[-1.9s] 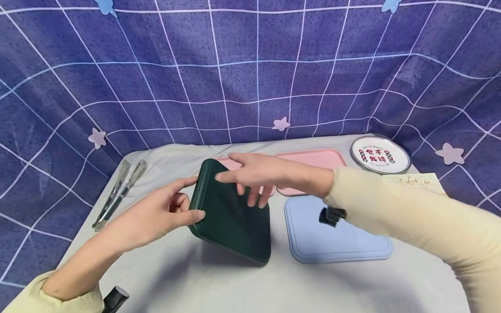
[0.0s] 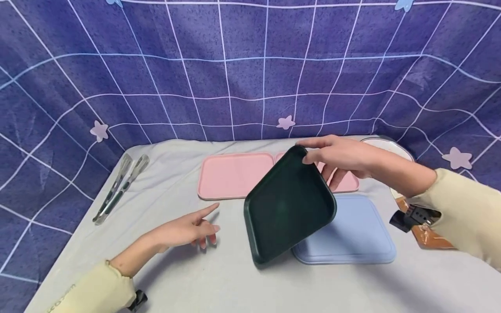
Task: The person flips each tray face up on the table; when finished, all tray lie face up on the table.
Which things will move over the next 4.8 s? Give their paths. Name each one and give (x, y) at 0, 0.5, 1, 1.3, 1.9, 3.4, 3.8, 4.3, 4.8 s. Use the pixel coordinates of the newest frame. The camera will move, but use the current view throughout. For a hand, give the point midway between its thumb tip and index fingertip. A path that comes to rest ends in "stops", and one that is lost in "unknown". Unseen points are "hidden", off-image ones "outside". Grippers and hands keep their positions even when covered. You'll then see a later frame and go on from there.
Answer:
dark green tray: (288, 207) (271, 210) (261, 218) (254, 218) (241, 220) (238, 230) stops
left hand: (213, 213) (211, 215) (204, 217) (197, 216) (187, 215) (186, 224) stops
right hand: (293, 152) (297, 171) (290, 181) (288, 187) (280, 203) (279, 219) stops

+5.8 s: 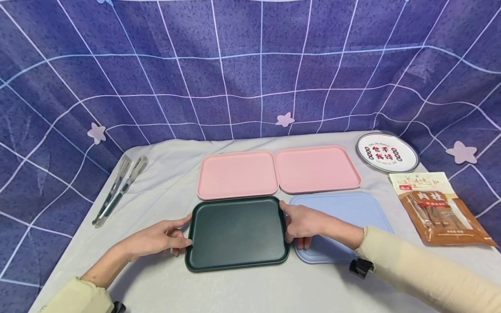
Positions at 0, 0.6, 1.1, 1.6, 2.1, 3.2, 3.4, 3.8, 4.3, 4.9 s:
light blue tray: (343, 227) (343, 227) (343, 227) (343, 227) (344, 226) (342, 227) (342, 227) (341, 224) (330, 214) (329, 204)
left hand: (186, 228) (182, 198) (265, 212) (288, 223) (289, 227) (289, 227) (289, 228) (290, 221) (286, 203) (299, 182)
right hand: (277, 219) (298, 198) (353, 207) (376, 215) (377, 216) (376, 214) (376, 213) (374, 213) (366, 214) (354, 213)

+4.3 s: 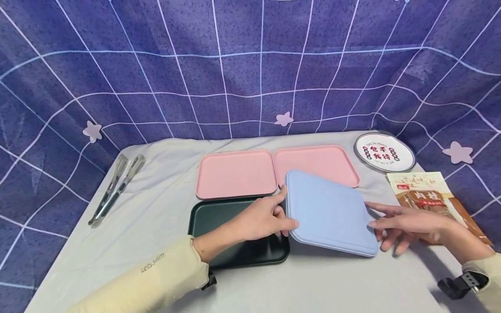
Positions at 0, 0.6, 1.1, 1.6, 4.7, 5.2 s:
light blue tray: (330, 214) (330, 204) (327, 202) (332, 203) (354, 217) (346, 221)
left hand: (287, 203) (300, 182) (303, 176) (310, 178) (284, 205) (284, 204)
right hand: (365, 213) (353, 212) (345, 197) (308, 151) unknown

